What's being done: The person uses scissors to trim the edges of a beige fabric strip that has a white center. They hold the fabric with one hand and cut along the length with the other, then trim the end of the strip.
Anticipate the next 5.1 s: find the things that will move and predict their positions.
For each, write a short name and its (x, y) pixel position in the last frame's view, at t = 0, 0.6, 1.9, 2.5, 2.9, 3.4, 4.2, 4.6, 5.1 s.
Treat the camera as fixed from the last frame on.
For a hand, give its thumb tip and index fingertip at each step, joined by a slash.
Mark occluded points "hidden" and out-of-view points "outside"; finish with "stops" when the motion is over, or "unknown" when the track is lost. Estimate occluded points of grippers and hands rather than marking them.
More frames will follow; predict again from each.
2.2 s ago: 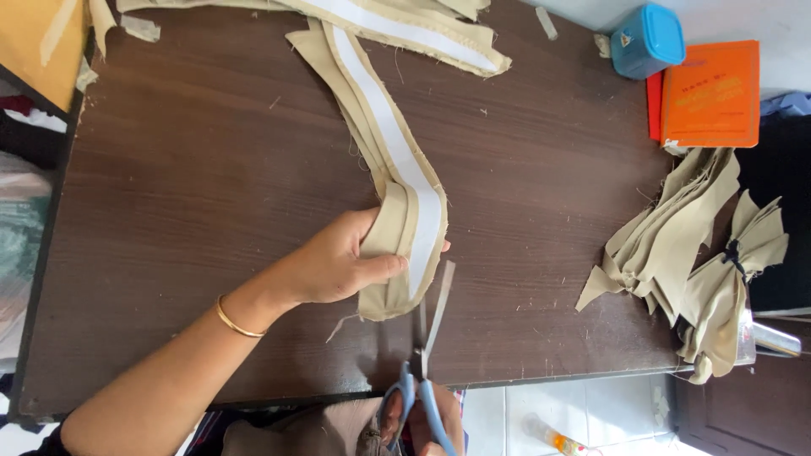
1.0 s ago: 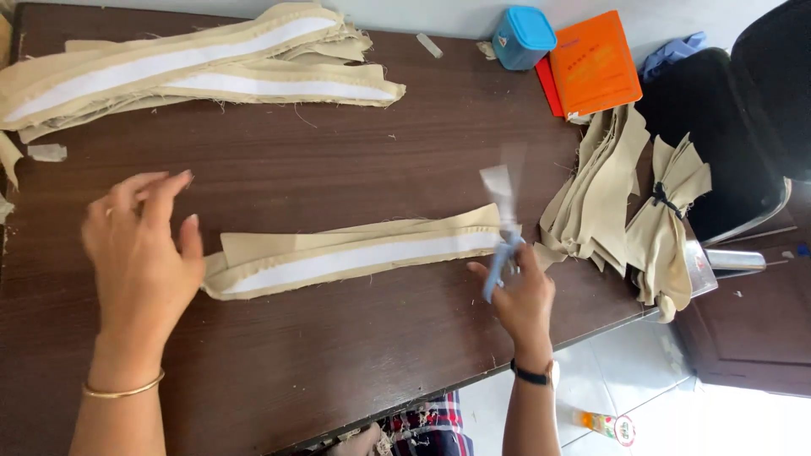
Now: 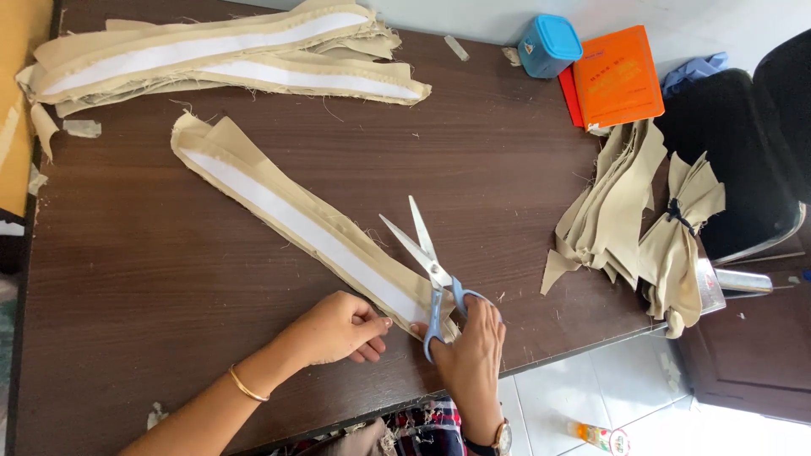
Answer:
beige fabric strip with white center: (310, 228) (323, 249) (290, 219) stops
blue-handled scissors: (437, 274) (484, 276) (407, 367) (405, 362) (408, 366) stops
left hand: (392, 322)/(382, 341) (412, 374)/(393, 393) (384, 294)/(378, 226) (384, 301)/(371, 214) (383, 303)/(374, 217) (380, 305)/(372, 214) stops
right hand: (418, 327)/(460, 304) (429, 325)/(448, 317) (394, 450)/(387, 414) (403, 445)/(386, 409) (408, 443)/(391, 411) (405, 438)/(391, 413) (397, 433)/(397, 420) stops

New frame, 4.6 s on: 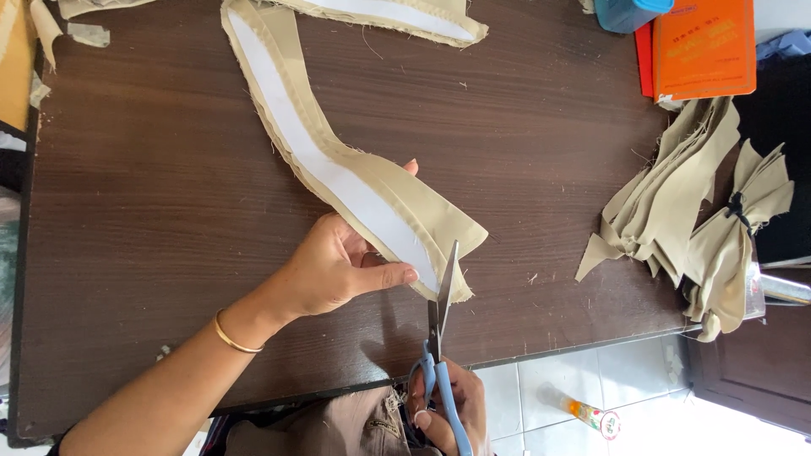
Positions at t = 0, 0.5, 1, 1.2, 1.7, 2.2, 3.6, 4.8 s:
beige fabric strip with white center: (327, 166) (327, 165) (327, 165) (327, 167) (323, 174) (342, 181) (434, 93) (444, 121)
blue-handled scissors: (435, 343) (434, 343) (434, 342) (433, 340) (553, 283) (558, 176) (601, 169) (601, 169)
left hand: (416, 276)/(412, 169) (417, 275)/(413, 166) (416, 272)/(414, 169) (415, 271)/(412, 170) (404, 269)/(398, 274) (397, 346)/(439, 263) (538, 148)/(557, 110) (578, 155)/(597, 143)
right hand: (415, 412)/(415, 398) (414, 408)/(414, 399) (411, 405)/(416, 399) (412, 408)/(417, 401) (520, 338)/(561, 329) (542, 228)/(572, 204) (550, 145)/(559, 139) (570, 157)/(593, 157)

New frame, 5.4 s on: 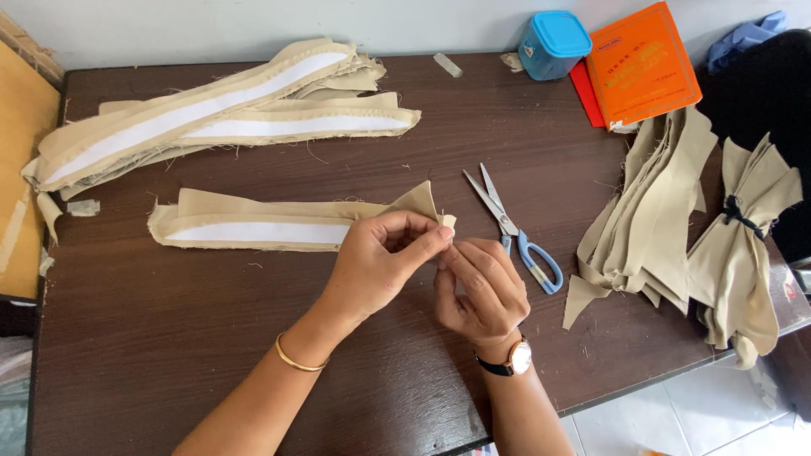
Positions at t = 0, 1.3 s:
left hand: (451, 231)/(449, 239) (439, 297)/(437, 299)
right hand: (449, 247)/(437, 253) (447, 314)/(456, 290)

